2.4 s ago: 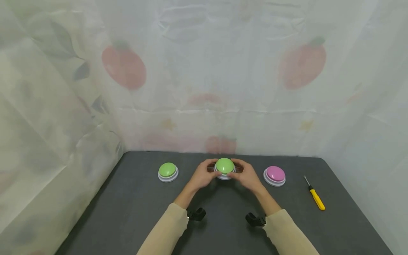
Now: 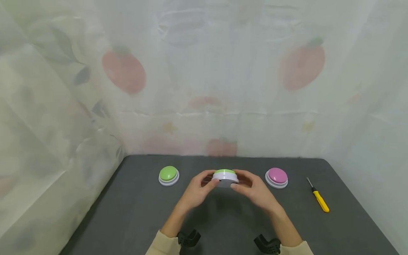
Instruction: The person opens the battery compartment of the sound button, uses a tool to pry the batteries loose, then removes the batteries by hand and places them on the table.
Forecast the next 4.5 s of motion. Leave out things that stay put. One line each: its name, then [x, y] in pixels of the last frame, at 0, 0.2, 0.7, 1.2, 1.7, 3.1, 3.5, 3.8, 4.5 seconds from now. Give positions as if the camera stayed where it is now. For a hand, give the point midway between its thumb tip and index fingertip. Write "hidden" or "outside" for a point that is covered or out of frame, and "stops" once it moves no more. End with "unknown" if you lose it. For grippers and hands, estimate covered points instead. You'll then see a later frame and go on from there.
green and white sound button: [225, 178] [225, 178] [226, 177] [229, 182] [231, 186] [225, 183] [225, 183] [225, 182] [219, 181]
left hand: [214, 177] [213, 177] [214, 175] [215, 179] [225, 189] [221, 185] [222, 185] [222, 183] [216, 182]

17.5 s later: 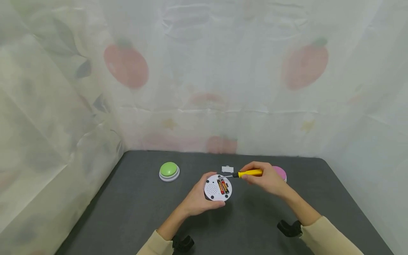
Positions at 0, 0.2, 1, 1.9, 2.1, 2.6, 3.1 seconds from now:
yellow-handled screwdriver: [242, 174] [241, 176] [240, 175] [242, 173] [246, 173] [261, 178] [275, 182]
right hand: [238, 177] [237, 178] [235, 177] [240, 173] [242, 176] [258, 181] [272, 185]

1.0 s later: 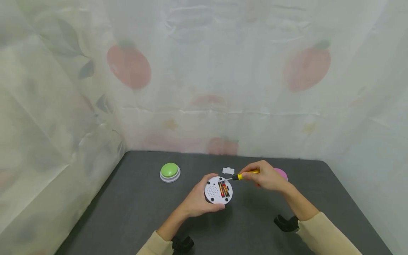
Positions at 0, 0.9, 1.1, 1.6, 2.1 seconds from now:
yellow-handled screwdriver: [241, 176] [244, 174] [248, 175] [262, 180] [276, 184]
right hand: [236, 178] [241, 175] [244, 177] [259, 183] [273, 187]

